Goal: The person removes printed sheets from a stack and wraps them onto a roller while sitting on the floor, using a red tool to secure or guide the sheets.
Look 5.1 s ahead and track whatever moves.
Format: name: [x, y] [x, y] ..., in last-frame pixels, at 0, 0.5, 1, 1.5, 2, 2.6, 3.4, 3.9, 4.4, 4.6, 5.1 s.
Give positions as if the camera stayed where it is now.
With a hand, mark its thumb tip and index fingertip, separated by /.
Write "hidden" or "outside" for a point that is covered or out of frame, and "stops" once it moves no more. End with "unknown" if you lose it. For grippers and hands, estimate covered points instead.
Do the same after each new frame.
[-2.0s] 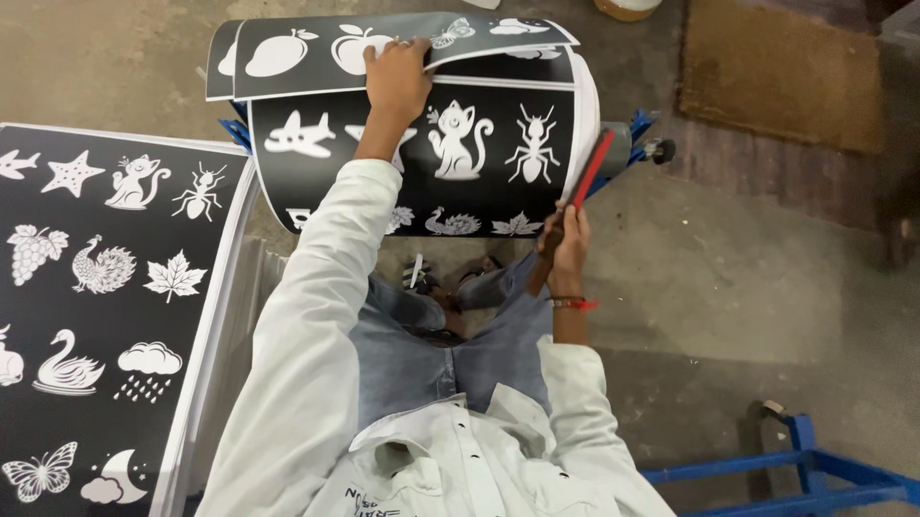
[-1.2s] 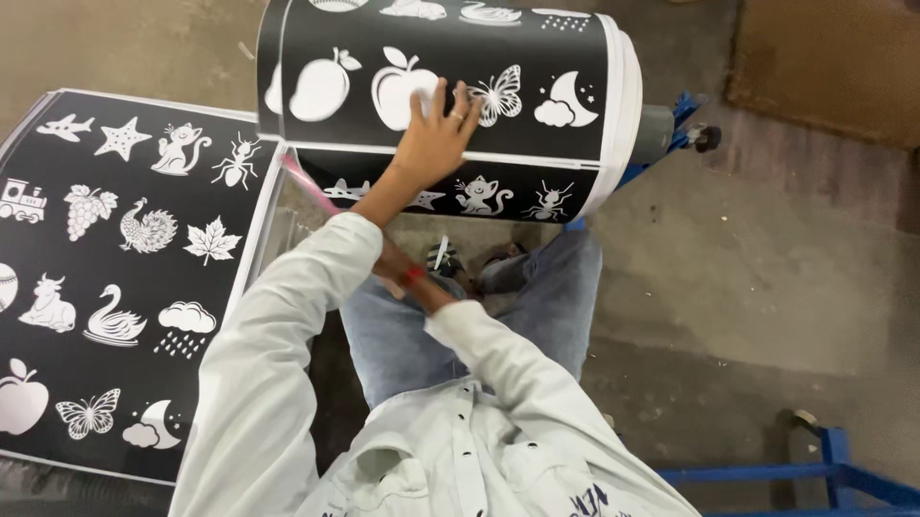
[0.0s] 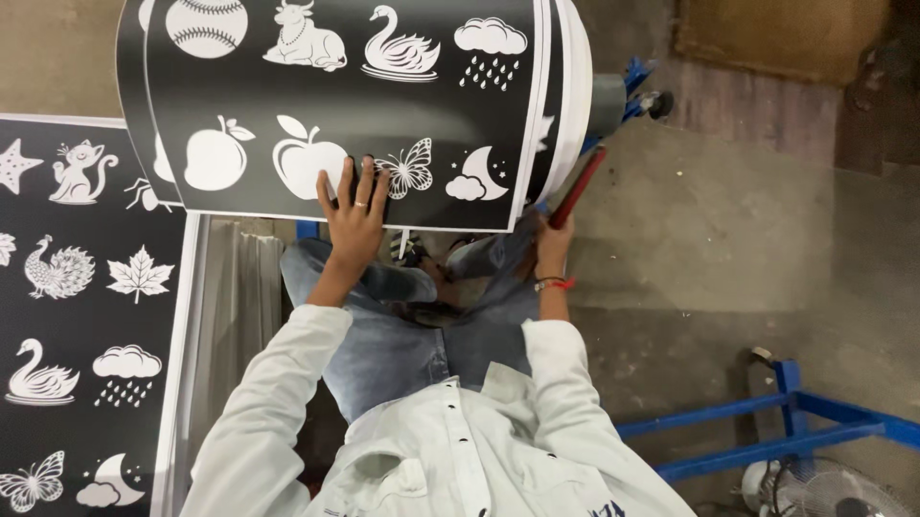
red knife with wooden handle: [561, 213] [549, 151] [333, 199] [493, 198] [550, 191] [554, 170] [335, 219] [509, 240] [541, 238] [541, 237] [543, 166]
roll of black printed sheets: [553, 122] [399, 138] [415, 168] [406, 118] [439, 168] [436, 144] [442, 183] [410, 114] [426, 149] [438, 178] [404, 107]
bunch of cut black printed sheets: [338, 108] [359, 34] [376, 85] [321, 14] [343, 63] [348, 58] [390, 89] outside [361, 55] [364, 78] [293, 7]
left hand: [373, 188]/[385, 161] [400, 79]/[403, 26] [429, 155]/[427, 94] [368, 48]/outside [378, 123]/[384, 83] [397, 108]/[405, 49] [434, 181]/[441, 117] [390, 18]/outside [398, 100]/[412, 39] [398, 139]/[414, 86] [392, 11]/outside
right hand: [535, 205]/[548, 211] [543, 149]/[531, 156] [332, 207]/[330, 208] [473, 207]/[474, 207] [516, 189]/[543, 189] [547, 173]/[534, 179] [325, 223]/[321, 202] [501, 243]/[499, 249] [530, 238]/[528, 252] [530, 237]/[525, 250] [531, 169]/[523, 184]

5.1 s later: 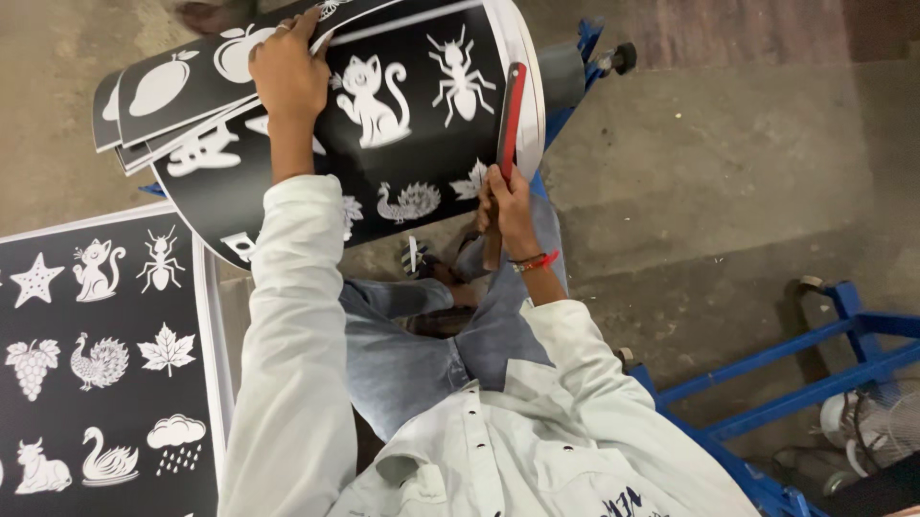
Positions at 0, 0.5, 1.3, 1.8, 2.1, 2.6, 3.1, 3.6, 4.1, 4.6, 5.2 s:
red knife with wooden handle: [505, 165] [514, 148] [420, 276] [540, 249] [531, 248] [538, 254] [532, 240] [523, 148] [312, 255] [273, 290] [495, 352]
roll of black printed sheets: [359, 136] [393, 173] [413, 189] [404, 188] [393, 201] [511, 84] [367, 149] [380, 175] [406, 196] [409, 207] [433, 204]
bunch of cut black printed sheets: [230, 69] [304, 104] [342, 108] [337, 79] [334, 110] [342, 127] [283, 83] [317, 100] [337, 123] [349, 114] [360, 108]
left hand: [325, 49]/[316, 10] [348, 144]/[346, 81] [398, 168]/[392, 112] [386, 123]/[367, 59] [377, 161]/[366, 106] [400, 212]/[391, 164] [346, 87]/[332, 42] [363, 137]/[351, 75] [382, 178]/[381, 122] [390, 161]/[388, 126] [409, 170]/[398, 142]
right hand: [493, 171]/[489, 186] [500, 144]/[491, 160] [415, 288]/[414, 294] [524, 253]/[519, 264] [514, 249]/[511, 261] [522, 255]/[518, 268] [516, 238]/[510, 250] [511, 145]/[503, 161] [301, 258]/[304, 261] [268, 310]/[270, 310] [498, 326]/[490, 309]

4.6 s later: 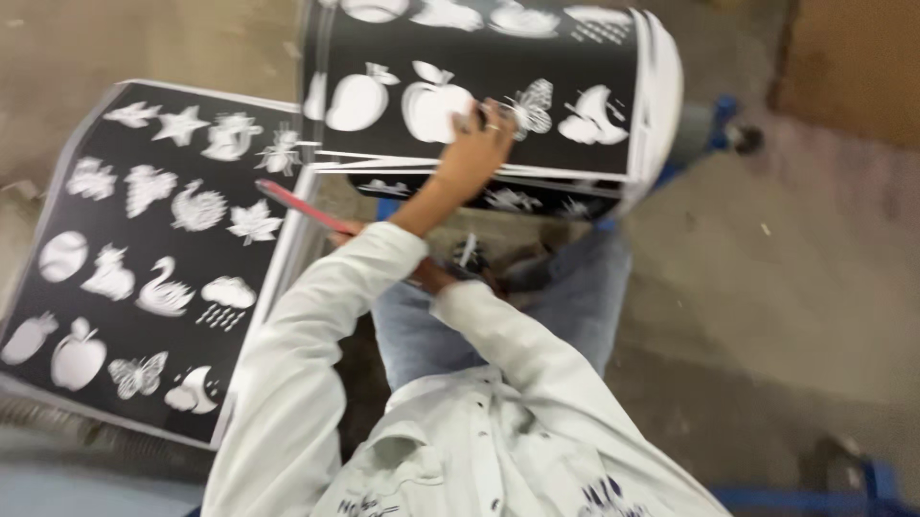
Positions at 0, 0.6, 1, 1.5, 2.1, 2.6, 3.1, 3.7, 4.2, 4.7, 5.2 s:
red knife with wooden handle: [338, 225] [521, 354] [535, 362] stops
roll of black printed sheets: [496, 191] [518, 197] [513, 85] stops
bunch of cut black printed sheets: [474, 86] [488, 84] [512, 124] [491, 135] [500, 141] [492, 162] [504, 162] [486, 141] [532, 180] [541, 153] [535, 148]
left hand: [493, 142]/[505, 110] [509, 156]/[509, 127] [484, 220]/[509, 193] [448, 245]/[488, 214] [363, 223]/[363, 220] [292, 175]/[297, 184] [312, 186]/[299, 170] [273, 109]/[249, 106] [248, 132]/[252, 129] [233, 107]/[242, 102] [214, 85]/[229, 71]
right hand: [332, 241]/[332, 242] [535, 333]/[532, 315] [659, 176]/[622, 175] [613, 170]/[607, 171] [490, 277]/[476, 280] [672, 182]/[667, 179] [664, 201]/[678, 183] [711, 185]/[721, 178] [818, 227]/[836, 198] [849, 162]/[839, 157] outside/[913, 91]

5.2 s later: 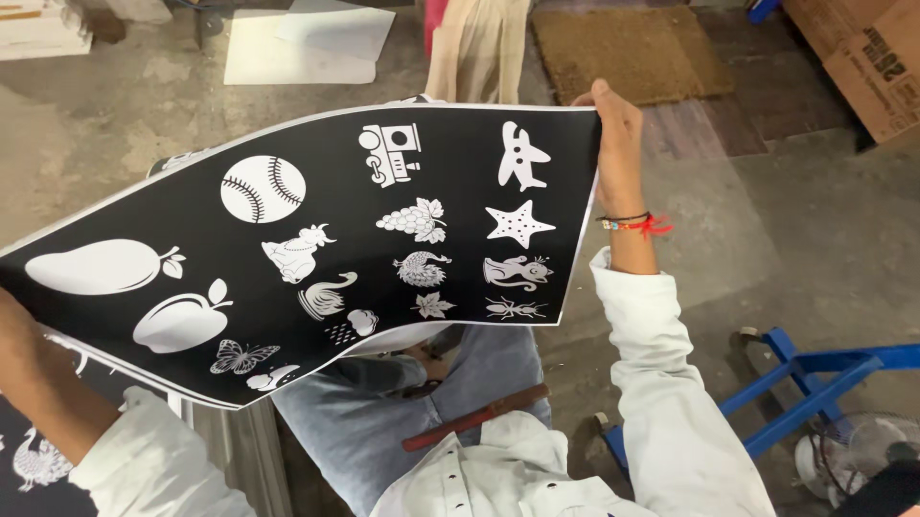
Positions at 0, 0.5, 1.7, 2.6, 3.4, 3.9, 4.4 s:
bunch of cut black printed sheets: [352, 237] [365, 254] [345, 226] [351, 228] [39, 351] outside outside
left hand: outside/[16, 273] [123, 322]/[119, 326] [213, 359]/[199, 348] [227, 393]/[225, 398] outside outside outside
right hand: [605, 88]/[579, 112] [625, 147]/[610, 142] [533, 205]/[536, 196] [505, 309]/[511, 314] [284, 296]/[293, 285] [40, 404]/[14, 383] [236, 381]/[237, 379]

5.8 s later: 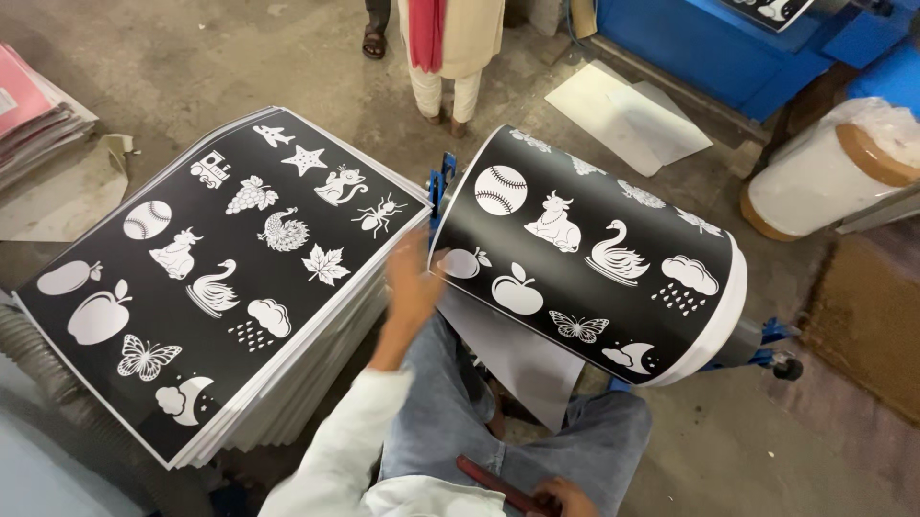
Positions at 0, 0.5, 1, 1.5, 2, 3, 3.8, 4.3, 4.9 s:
red knife with wooden handle: [517, 495] [528, 478] [553, 473] [552, 473] [639, 371] [441, 275] [609, 443] [627, 398] [453, 268]
roll of black printed sheets: [582, 251] [577, 252] [575, 255] [566, 250] [571, 235] [577, 235] [561, 281] [552, 285] [529, 263]
second bunch of cut black printed sheets: hidden hidden hidden hidden hidden hidden [553, 197] [560, 206] [583, 192]
left hand: [445, 259]/[428, 238] [533, 162]/[519, 139] [532, 172]/[523, 159] [495, 222]/[492, 195] [571, 198]/[577, 177] [581, 298]/[628, 248] [563, 228]/[588, 202] [551, 258]/[589, 230] [586, 287]/[621, 222]
right hand: [522, 506]/[530, 483] [538, 486]/[540, 485] [561, 471]/[559, 476] [560, 468]/[560, 473] [646, 365]/[640, 368] [501, 292]/[500, 291] [629, 434]/[622, 439] [647, 392]/[638, 394] [499, 279]/[497, 285]

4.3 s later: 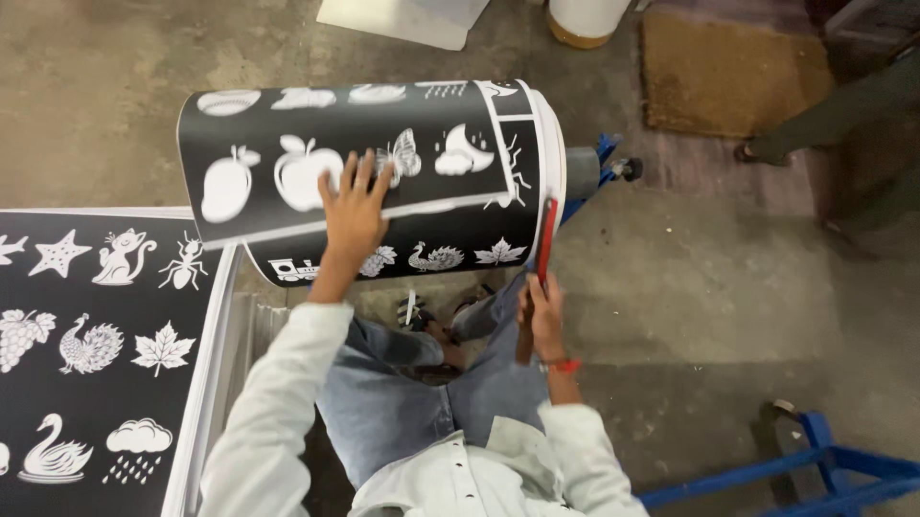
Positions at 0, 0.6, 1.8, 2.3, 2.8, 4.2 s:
red knife with wooden handle: [539, 279] [317, 267] [532, 224] [537, 256] [452, 240] [504, 306]
roll of black printed sheets: [410, 230] [371, 224] [395, 219] [465, 228] [395, 213] [508, 180]
second bunch of cut black printed sheets: [345, 161] [355, 133] [325, 143] [320, 169] [358, 143] [304, 160]
left hand: [377, 215]/[389, 167] [425, 223]/[411, 141] [367, 186]/[371, 132] [376, 244]/[384, 198] [429, 185]/[420, 132] [351, 230]/[365, 197]
right hand: [533, 279]/[528, 285] [354, 259]/[358, 265] [525, 228]/[513, 236] [532, 256]/[521, 262] [453, 218]/[448, 225] [503, 308]/[493, 316]

